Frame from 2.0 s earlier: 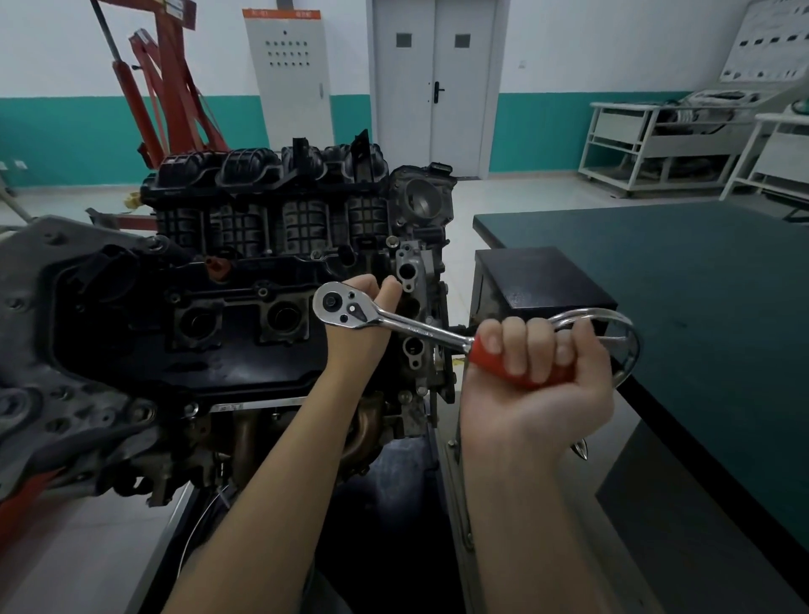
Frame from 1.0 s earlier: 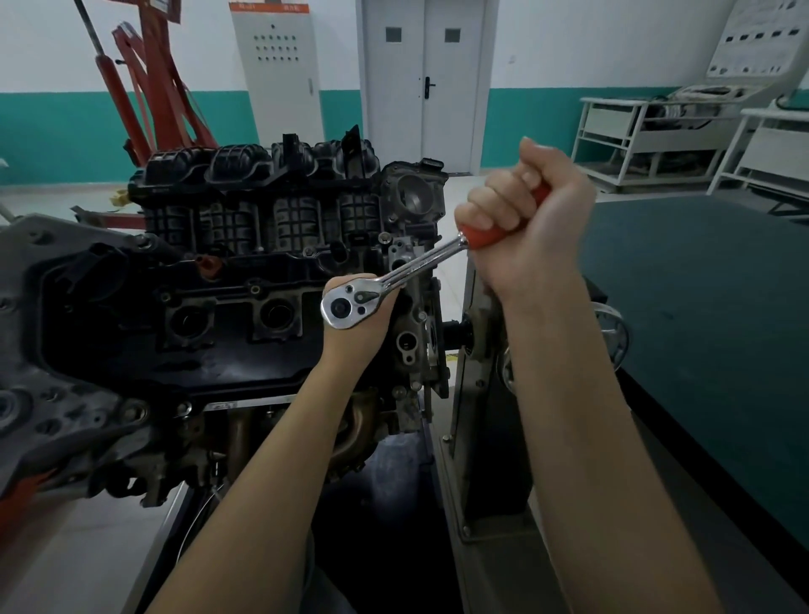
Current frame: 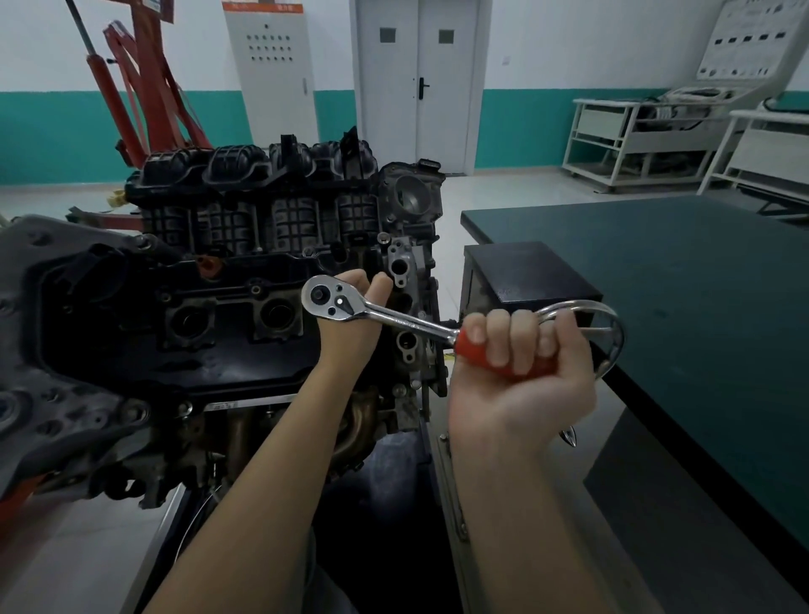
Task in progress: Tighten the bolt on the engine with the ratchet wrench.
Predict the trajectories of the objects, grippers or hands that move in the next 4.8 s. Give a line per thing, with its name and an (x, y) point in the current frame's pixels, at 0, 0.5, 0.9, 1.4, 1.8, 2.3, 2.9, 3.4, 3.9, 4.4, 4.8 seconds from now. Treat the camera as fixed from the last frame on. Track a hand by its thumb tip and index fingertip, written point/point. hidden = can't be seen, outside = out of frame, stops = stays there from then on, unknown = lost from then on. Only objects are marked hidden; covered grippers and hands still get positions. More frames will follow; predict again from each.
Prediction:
chrome ratchet wrench with red handle: (430, 329) (427, 274) (432, 271) (424, 335) (430, 260) (432, 267) (431, 300) (431, 337) (428, 265) (436, 266) (431, 335)
left hand: (389, 279)/(367, 313) (381, 275)/(375, 294) (386, 272)/(373, 301) (384, 270)/(372, 317) (387, 275)/(376, 306) (390, 274)/(371, 315) (384, 275)/(364, 317) (387, 276)/(365, 309) (392, 273)/(364, 305) (394, 276)/(369, 306) (387, 278)/(364, 314)
right hand: (548, 302)/(545, 357) (519, 192)/(538, 233) (525, 187)/(546, 226) (544, 316)/(542, 370) (512, 160)/(533, 198) (516, 170)/(537, 209) (542, 236)/(553, 287) (549, 315)/(544, 364) (509, 165)/(530, 204) (521, 169)/(541, 206) (547, 310)/(547, 362)

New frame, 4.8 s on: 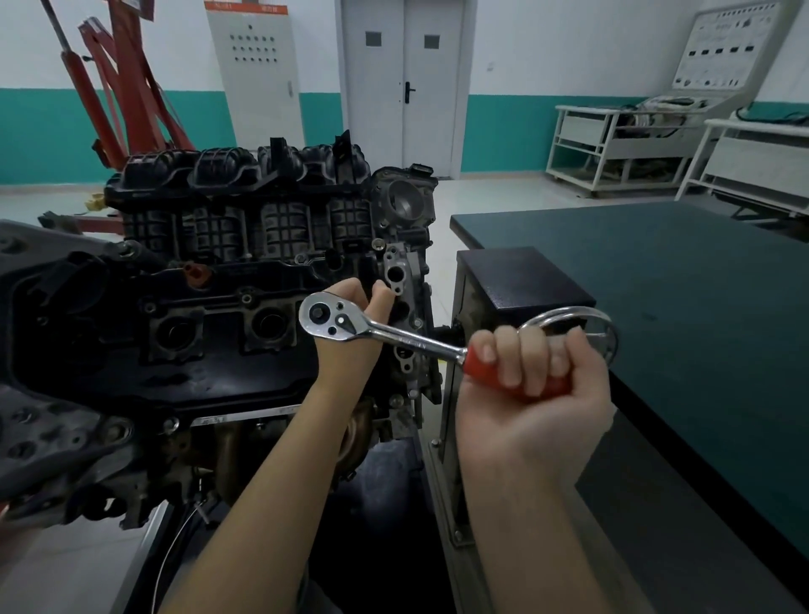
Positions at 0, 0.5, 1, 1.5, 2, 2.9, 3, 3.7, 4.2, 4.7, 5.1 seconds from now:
chrome ratchet wrench with red handle: (434, 347) (430, 287) (432, 268) (432, 324) (428, 341) (430, 315) (434, 278) (436, 272) (436, 339) (431, 336) (435, 273)
left hand: (385, 287)/(362, 325) (383, 285)/(361, 323) (392, 288)/(373, 319) (381, 282)/(358, 313) (389, 285)/(361, 319) (380, 288)/(354, 320) (389, 289)/(364, 319) (394, 289)/(376, 309) (388, 285)/(361, 319) (385, 279)/(363, 316) (388, 281)/(367, 315)
right hand: (554, 322)/(559, 377) (527, 198)/(549, 241) (509, 164)/(545, 198) (548, 280)/(566, 333) (545, 317)/(552, 372) (547, 257)/(562, 314) (525, 184)/(554, 230) (519, 180)/(549, 218) (556, 309)/(564, 366) (550, 304)/(554, 357) (528, 182)/(554, 223)

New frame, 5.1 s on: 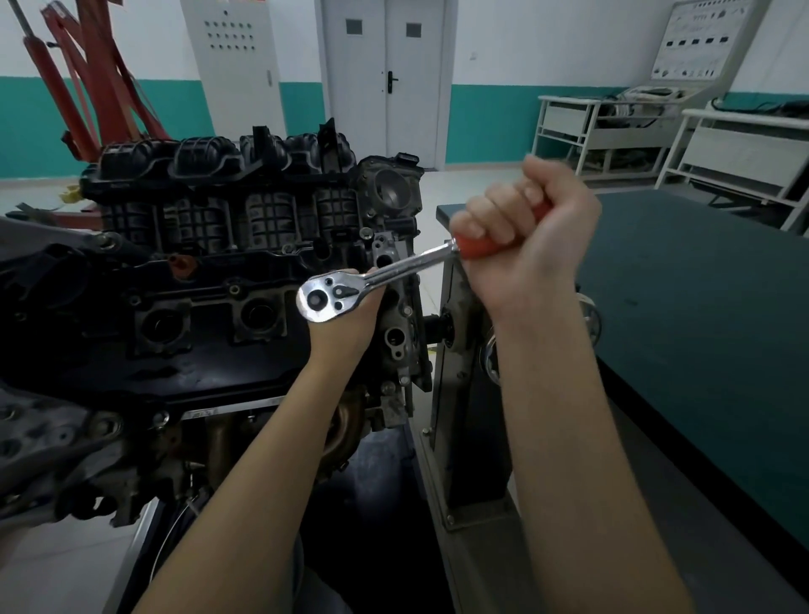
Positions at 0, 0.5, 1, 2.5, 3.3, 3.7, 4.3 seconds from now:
chrome ratchet wrench with red handle: (425, 258) (431, 320) (431, 322) (418, 339) (422, 321) (423, 290) (425, 262)
right hand: (515, 166)/(541, 205) (552, 280)/(559, 332) (550, 283)/(553, 335) (540, 321)/(542, 374) (540, 284)/(549, 337) (526, 217)/(545, 261) (511, 167)/(534, 204)

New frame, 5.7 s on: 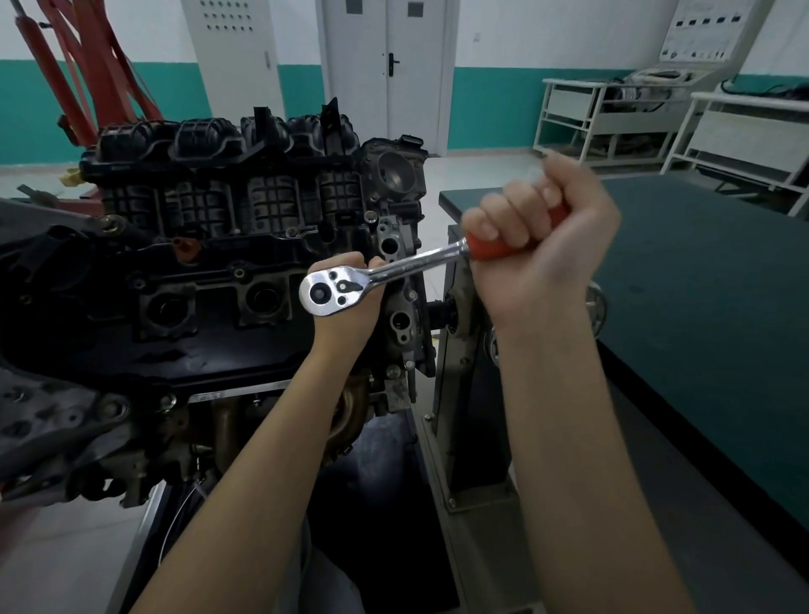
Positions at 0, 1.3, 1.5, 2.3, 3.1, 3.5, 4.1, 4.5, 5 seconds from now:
chrome ratchet wrench with red handle: (435, 257) (432, 237) (432, 268) (431, 291) (429, 317) (436, 230) (440, 250) (433, 328) (440, 243)
left hand: (381, 259)/(355, 291) (387, 258)/(372, 288) (379, 257)/(353, 287) (381, 255)/(352, 288) (383, 252)/(358, 286) (392, 255)/(376, 287) (386, 249)/(363, 290) stops
right hand: (532, 162)/(554, 205) (517, 135)/(545, 166) (540, 194)/(559, 241) (555, 235)/(564, 289) (558, 293)/(558, 347) (519, 123)/(547, 158) (536, 153)/(562, 197) (556, 313)/(554, 366) (520, 143)/(546, 177)

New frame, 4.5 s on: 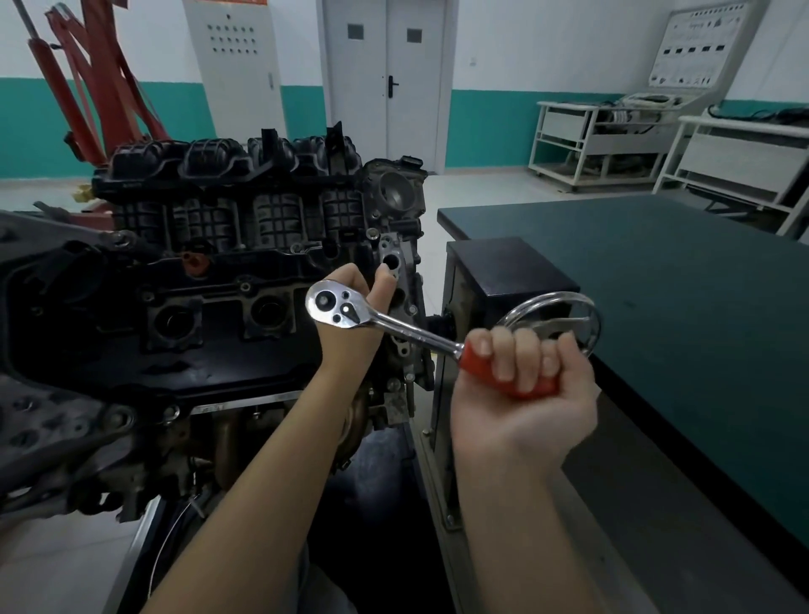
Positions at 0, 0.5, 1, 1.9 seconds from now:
chrome ratchet wrench with red handle: (434, 341) (440, 260) (457, 310) outside
left hand: (389, 267)/(361, 305) (390, 271)/(362, 307) (383, 250)/(371, 284) (776, 389)/(781, 390)
right hand: (551, 326)/(549, 377) (516, 168)/(540, 200) (614, 280)/(601, 332) outside

